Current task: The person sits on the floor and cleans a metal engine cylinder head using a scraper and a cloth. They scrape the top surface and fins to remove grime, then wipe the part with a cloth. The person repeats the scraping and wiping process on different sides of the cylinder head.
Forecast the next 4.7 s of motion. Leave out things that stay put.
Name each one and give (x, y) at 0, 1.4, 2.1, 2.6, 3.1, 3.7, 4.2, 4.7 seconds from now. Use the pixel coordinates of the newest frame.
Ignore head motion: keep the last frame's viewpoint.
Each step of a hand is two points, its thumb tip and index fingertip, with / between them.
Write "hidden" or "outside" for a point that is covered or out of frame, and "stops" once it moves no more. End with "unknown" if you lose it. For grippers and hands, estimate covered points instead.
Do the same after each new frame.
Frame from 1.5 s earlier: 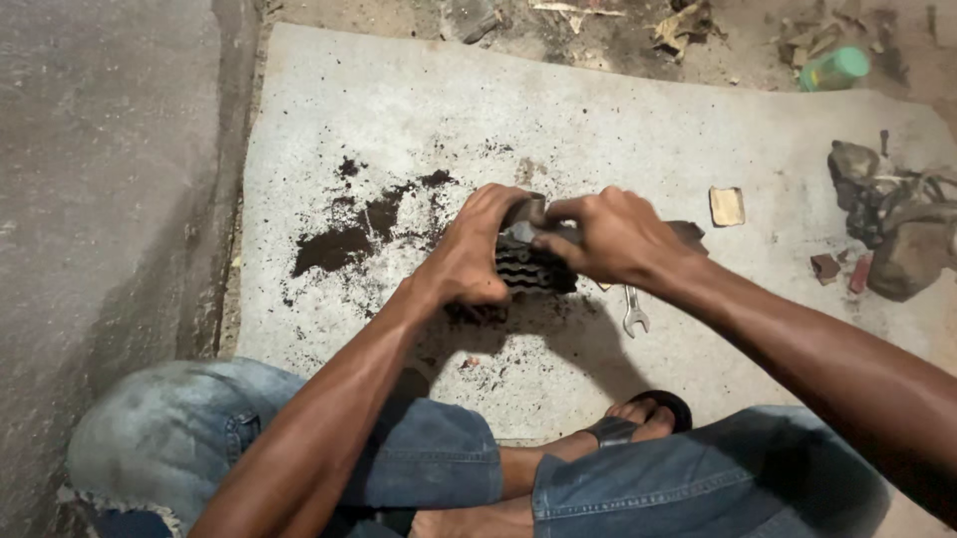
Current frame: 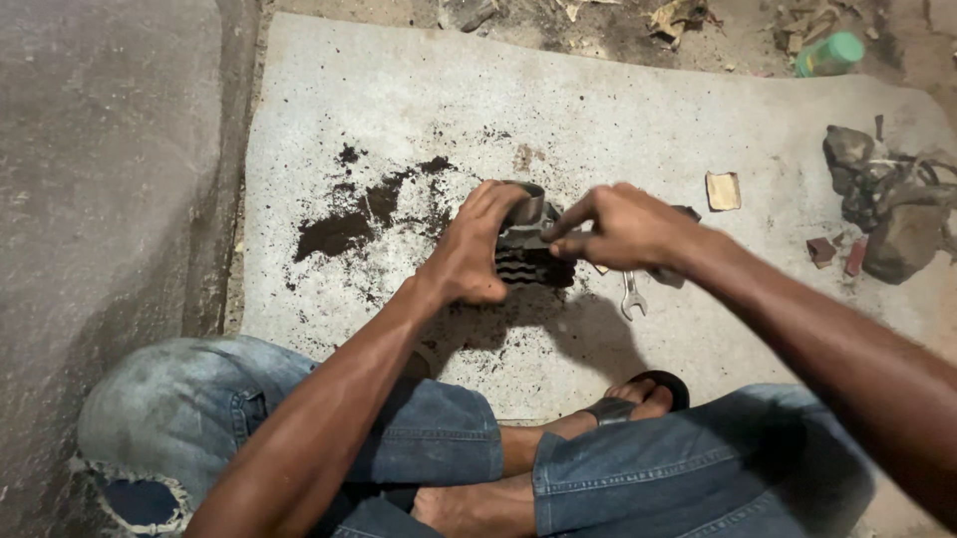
finned metal engine cylinder head: (526, 244) (496, 218) stops
flat metal scraper blade: (556, 235) (534, 277) (525, 268) (518, 266) (530, 269) (528, 263) (524, 271) (521, 273)
left hand: (514, 289)/(528, 195) (496, 208)/(453, 162) (482, 186)/(456, 179) stops
right hand: (563, 252)/(553, 242) (532, 289)/(523, 251) (537, 284)/(528, 264) (520, 282)/(514, 256) (536, 274)/(530, 262) (539, 281)/(538, 257) (530, 294)/(532, 249) (521, 285)/(519, 252)

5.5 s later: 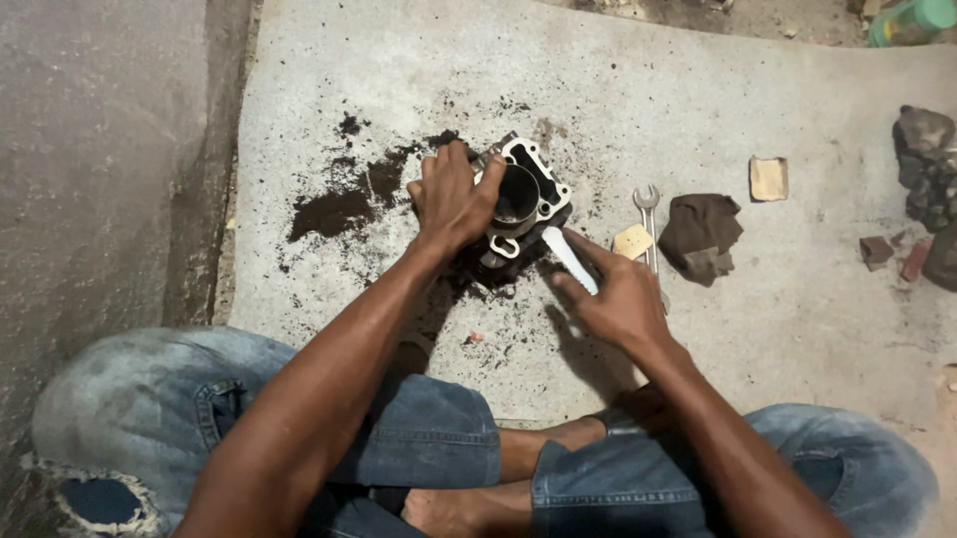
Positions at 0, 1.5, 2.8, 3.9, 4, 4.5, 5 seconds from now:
flat metal scraper blade: (570, 260) (542, 265) (546, 246) (553, 252) (565, 242) (558, 235) (576, 238)
left hand: (499, 161)/(475, 171) (498, 157)/(473, 169) (499, 161)/(475, 170) (514, 165)/(475, 174) (511, 164)/(475, 172) (510, 166)/(473, 170) (516, 172)/(486, 167)
right hand: (558, 280)/(569, 235) (556, 265)/(533, 274) (552, 265)/(554, 256) (548, 262)/(549, 253) (565, 248)/(564, 242) (563, 249)/(558, 241) (580, 250)/(580, 241)

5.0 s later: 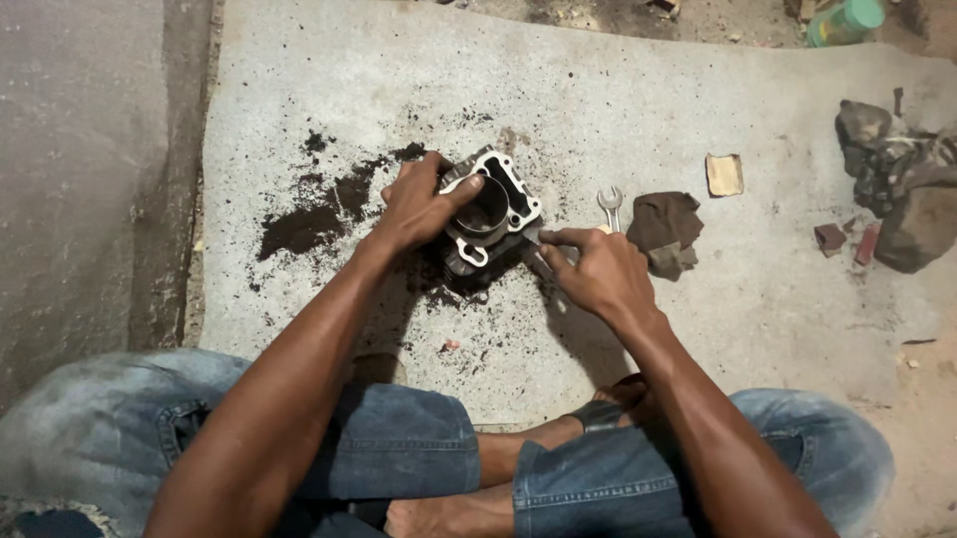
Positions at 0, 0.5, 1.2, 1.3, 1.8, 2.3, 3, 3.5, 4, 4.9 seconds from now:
flat metal scraper blade: (544, 244) (535, 258) (542, 265) (542, 274) (541, 259) (546, 262) (556, 256) (551, 253) (555, 256) (568, 243)
right hand: (549, 255)/(549, 246) (545, 272)/(545, 266) (545, 275)/(543, 266) (545, 284)/(539, 274) (546, 271)/(539, 264) (551, 262)/(552, 257) (561, 261)/(561, 254) (548, 256)/(545, 243) (554, 260)/(546, 250) (569, 246)/(566, 240)

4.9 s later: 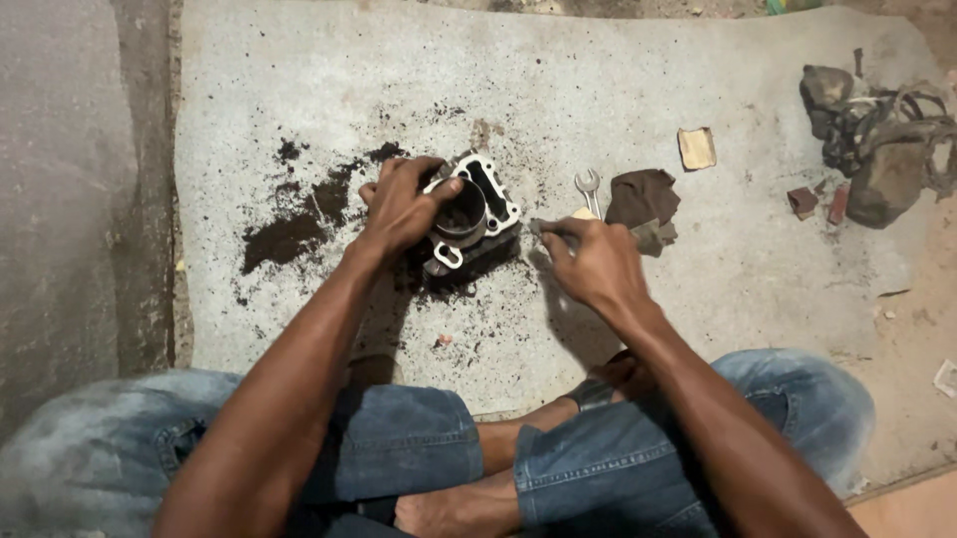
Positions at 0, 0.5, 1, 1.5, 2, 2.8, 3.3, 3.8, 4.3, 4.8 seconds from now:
finned metal engine cylinder head: (467, 218) (466, 218) (468, 216) (462, 247) (468, 256) (486, 217) (483, 216) stops
flat metal scraper blade: (550, 233) (544, 230) (552, 228) (588, 217) (607, 213) (550, 186) (605, 162) (540, 185) (505, 197) (519, 179)
left hand: (460, 185)/(441, 167) (462, 186)/(442, 167) (463, 180)/(443, 160) (444, 190)/(456, 179) (450, 196)/(455, 179) (475, 289)/(465, 148) (452, 274)/(470, 150) (458, 276)/(467, 155) stops
right hand: (552, 236)/(548, 231) (542, 233)/(539, 226) (560, 236)/(557, 230) (596, 245)/(609, 203) (603, 204)/(611, 198) (521, 190)/(529, 183) (682, 86)/(624, 152) (588, 117)/(560, 177) (538, 138)/(534, 196) (553, 93)/(550, 165)

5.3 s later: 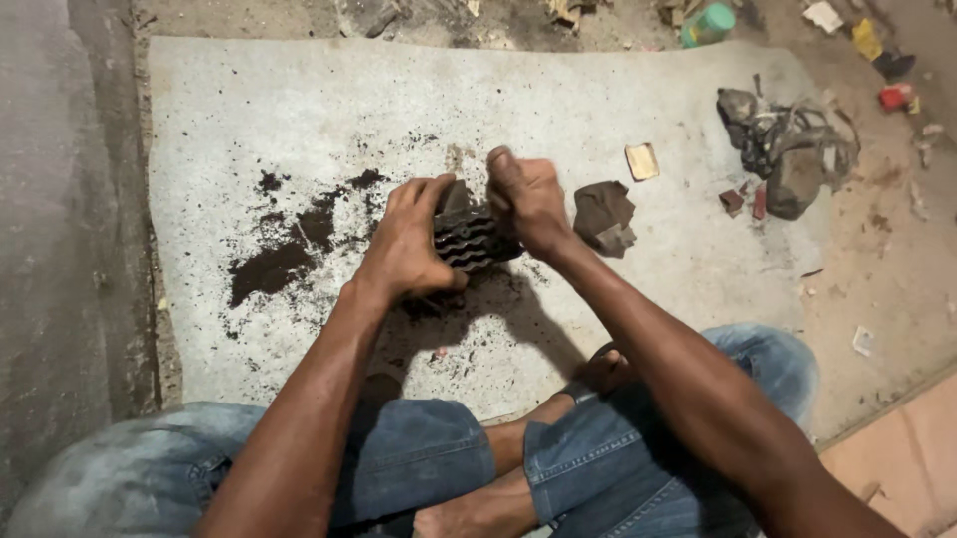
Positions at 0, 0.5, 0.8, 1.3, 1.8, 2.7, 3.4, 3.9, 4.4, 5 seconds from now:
flat metal scraper blade: (495, 202) (547, 193) (499, 185) (529, 184) (486, 192) (514, 193) (508, 182) (503, 174) (502, 167) (512, 146)
right hand: (503, 141)/(518, 197) (579, 97)/(558, 150) (515, 117)/(519, 171) (522, 107)/(524, 160) (480, 121)/(499, 173) (520, 97)/(529, 156) (475, 120)/(486, 177) (506, 107)/(501, 166) (496, 111)/(492, 167) (552, 100)/(527, 153)

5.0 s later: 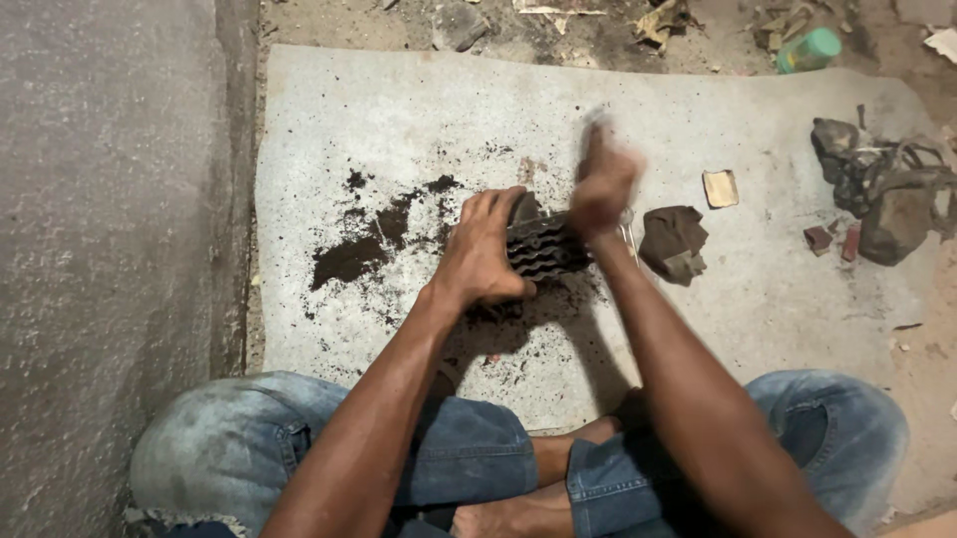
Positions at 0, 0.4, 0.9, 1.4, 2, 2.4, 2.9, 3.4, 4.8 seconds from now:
finned metal engine cylinder head: (541, 241) (542, 241) (541, 241) (549, 252) (551, 261) stops
flat metal scraper blade: (586, 157) (593, 153) (611, 144) (641, 164) (650, 203) (637, 193) (631, 227) (622, 235) (606, 234)
left hand: (521, 289)/(517, 187) (525, 287)/(517, 187) (529, 288)/(516, 188) (529, 303)/(526, 200) (529, 319)/(537, 221) (529, 322)/(536, 224) (533, 323)/(539, 224) stops
right hand: (632, 114)/(601, 164) (612, 121)/(576, 159) (642, 101)/(608, 153) (676, 102)/(645, 135) (718, 145)/(665, 167) (689, 162)/(635, 177) (730, 157)/(675, 167) (713, 176)/(671, 187) (681, 162)/(638, 190)

